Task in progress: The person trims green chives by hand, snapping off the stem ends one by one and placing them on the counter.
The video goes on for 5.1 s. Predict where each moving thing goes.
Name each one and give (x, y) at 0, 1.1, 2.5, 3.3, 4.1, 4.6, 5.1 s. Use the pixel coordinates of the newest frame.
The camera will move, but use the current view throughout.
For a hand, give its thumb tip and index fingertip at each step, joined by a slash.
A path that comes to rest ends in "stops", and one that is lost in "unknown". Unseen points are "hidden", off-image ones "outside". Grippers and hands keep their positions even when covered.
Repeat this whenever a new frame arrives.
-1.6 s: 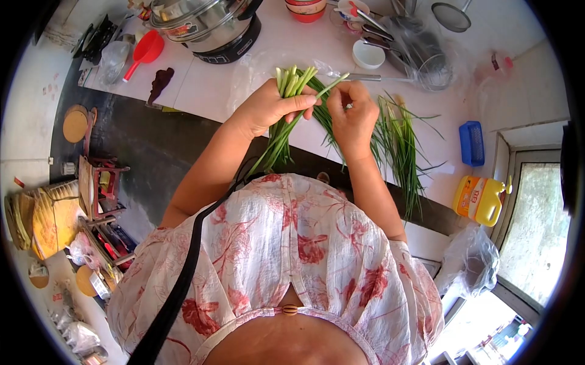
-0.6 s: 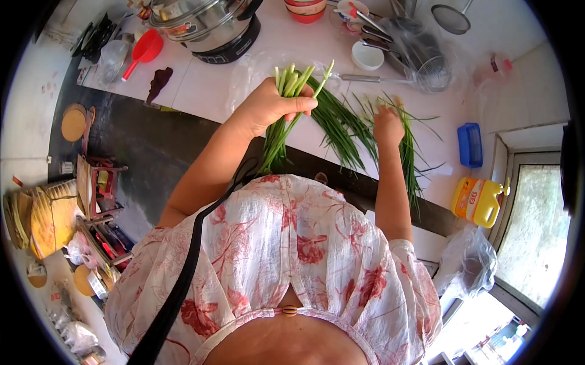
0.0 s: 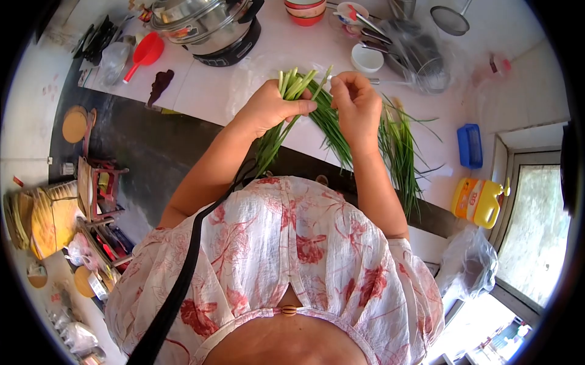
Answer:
left hand: (316, 108)/(308, 100) (315, 109)/(311, 106) (310, 111)/(310, 113) (319, 112)/(312, 108) (318, 105)/(310, 107) (314, 107)/(308, 107) (324, 113)/(316, 109)
right hand: (332, 81)/(335, 83) (365, 107)/(367, 111) (362, 83)/(356, 88) (366, 93)/(364, 101) (329, 92)/(323, 98) (359, 94)/(363, 95) (321, 103)/(320, 99)

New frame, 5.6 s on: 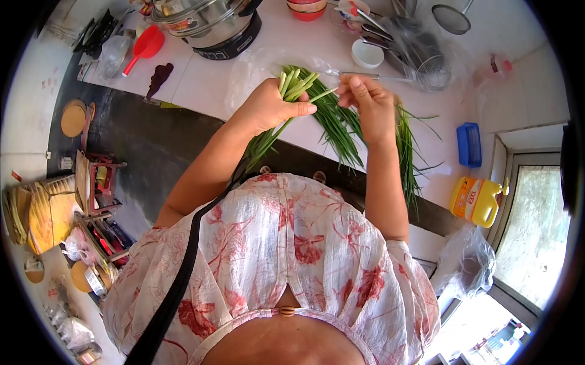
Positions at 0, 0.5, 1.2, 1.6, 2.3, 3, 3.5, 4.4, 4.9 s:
bunch of green chives: (270, 132) (270, 133) (267, 134) (267, 136) (269, 135) (247, 117) (254, 114) (315, 125) (282, 111)
left hand: (315, 110)/(304, 100) (318, 109)/(309, 102) (317, 112)/(307, 102) (316, 109)/(305, 104) (316, 107)/(307, 101) (222, 56)/(233, 52) (194, 62)/(201, 64) (283, 89)/(284, 93) (256, 78)/(256, 81)
right hand: (347, 80)/(343, 83) (338, 89)/(335, 91) (341, 88)/(344, 86) (340, 91)/(334, 94) (339, 91)/(334, 92) (344, 117)/(346, 117) (342, 104)/(343, 102) (317, 149)/(319, 123) (282, 122)/(288, 109)

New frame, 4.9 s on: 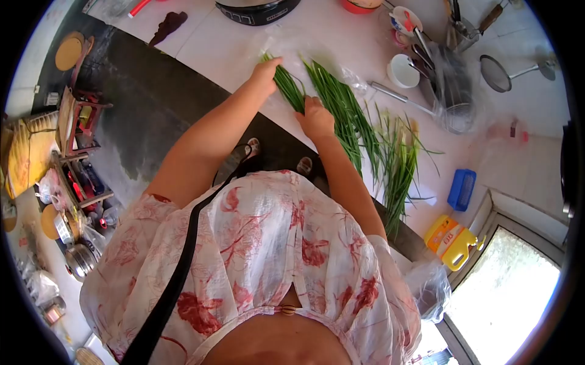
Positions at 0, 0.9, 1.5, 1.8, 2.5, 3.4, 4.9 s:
bunch of green chives: (292, 94) (313, 133) stops
thin chive stalk: hidden hidden (329, 142) (338, 144) (340, 145) (344, 147) (315, 148)
left hand: (281, 57)/(280, 60) (294, 105)/(297, 97) (352, 114)/(354, 115) (355, 120)/(356, 121) (357, 136)/(355, 136) (364, 144)/(363, 143) (354, 133)/(348, 142)
right hand: (297, 115)/(307, 103) (318, 77)/(321, 74) (379, 102)/(376, 96) (380, 113)/(376, 107) (374, 132)/(374, 130) (369, 132)/(367, 136) (397, 138)/(398, 143)

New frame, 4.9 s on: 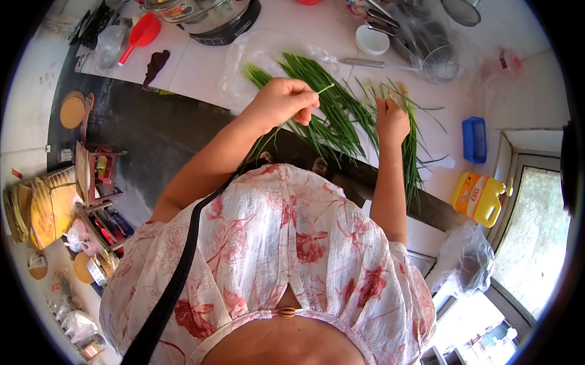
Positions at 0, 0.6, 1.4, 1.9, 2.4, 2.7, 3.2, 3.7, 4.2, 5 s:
thin chive stalk: (285, 121) (288, 115) (287, 113) (285, 93) (294, 96) (281, 91) (246, 106) (241, 109) (277, 116) (278, 96)
left hand: (316, 96)/(315, 108) (314, 103)/(309, 104) (312, 97)/(308, 97) (276, 60)/(283, 62) (278, 70)/(283, 73) (276, 75)/(282, 78) (256, 93)/(260, 98) (253, 98)/(257, 102) (289, 110)/(289, 116) (258, 64)/(258, 67)
right hand: (378, 99)/(383, 105) (334, 99)/(334, 99) (331, 95)/(328, 99) (307, 95)/(294, 100) (314, 114)/(310, 118) (328, 111)/(326, 113) (263, 80)/(262, 75) (259, 89)/(260, 87) (327, 90)/(325, 97) (350, 118)/(350, 115)

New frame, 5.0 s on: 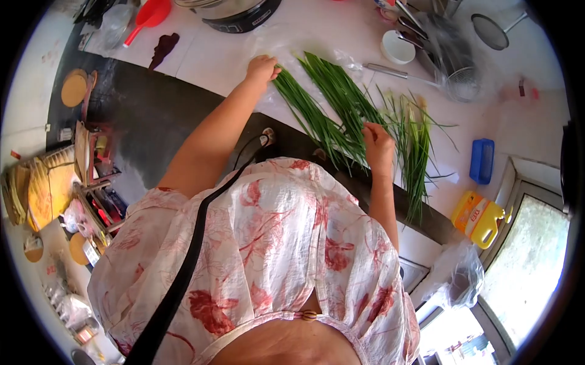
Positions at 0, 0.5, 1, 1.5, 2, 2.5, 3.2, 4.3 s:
long chive stalk: hidden hidden hidden (325, 96) (340, 82) (354, 89) (337, 58) (329, 57)
chive stalk with curved white end: hidden hidden hidden hidden hidden (374, 88) (362, 98) (371, 105)
left hand: (277, 58)/(276, 61) (278, 91)/(285, 82) (294, 84)/(298, 84) (316, 78)/(318, 80) (333, 76)/(333, 73) (350, 98)/(344, 93) (337, 31)/(338, 29) (332, 17)/(329, 16)
right hand: (369, 129)/(369, 125) (319, 84)/(321, 83) (322, 89)/(325, 87) (331, 100)/(334, 96) (353, 84)/(354, 82) (355, 62)/(351, 59) (345, 73)/(345, 66) (363, 71)/(352, 74)

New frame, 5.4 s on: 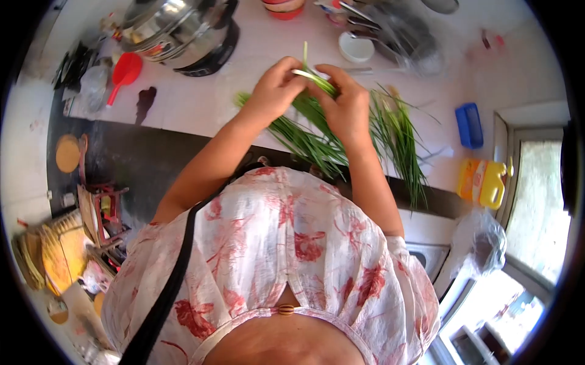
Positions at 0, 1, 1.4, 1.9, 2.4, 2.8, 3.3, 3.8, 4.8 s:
long chive stalk: (300, 96) (276, 120) (286, 115) (280, 115) (277, 116) (275, 126) (278, 124) (277, 127) (282, 123)
chive stalk with curved white end: (334, 94) (393, 112) (341, 94) (342, 97) (345, 97) (344, 100) (340, 101) (343, 107) (384, 103)
left hand: (305, 79)/(307, 75) (308, 92)/(311, 102) (316, 92)/(320, 96) (312, 90)/(315, 101) (309, 90)/(311, 102) (309, 94)/(312, 104) (312, 93)/(312, 106) (306, 100)/(307, 120) (268, 89)/(271, 92)
right hand: (315, 89)/(320, 73) (379, 92)/(386, 92) (317, 83)/(319, 83) (321, 84)/(315, 83) (328, 81)/(323, 84) (324, 82)/(316, 80) (321, 84)/(318, 88) (328, 92)/(330, 91) (373, 97)/(377, 97)

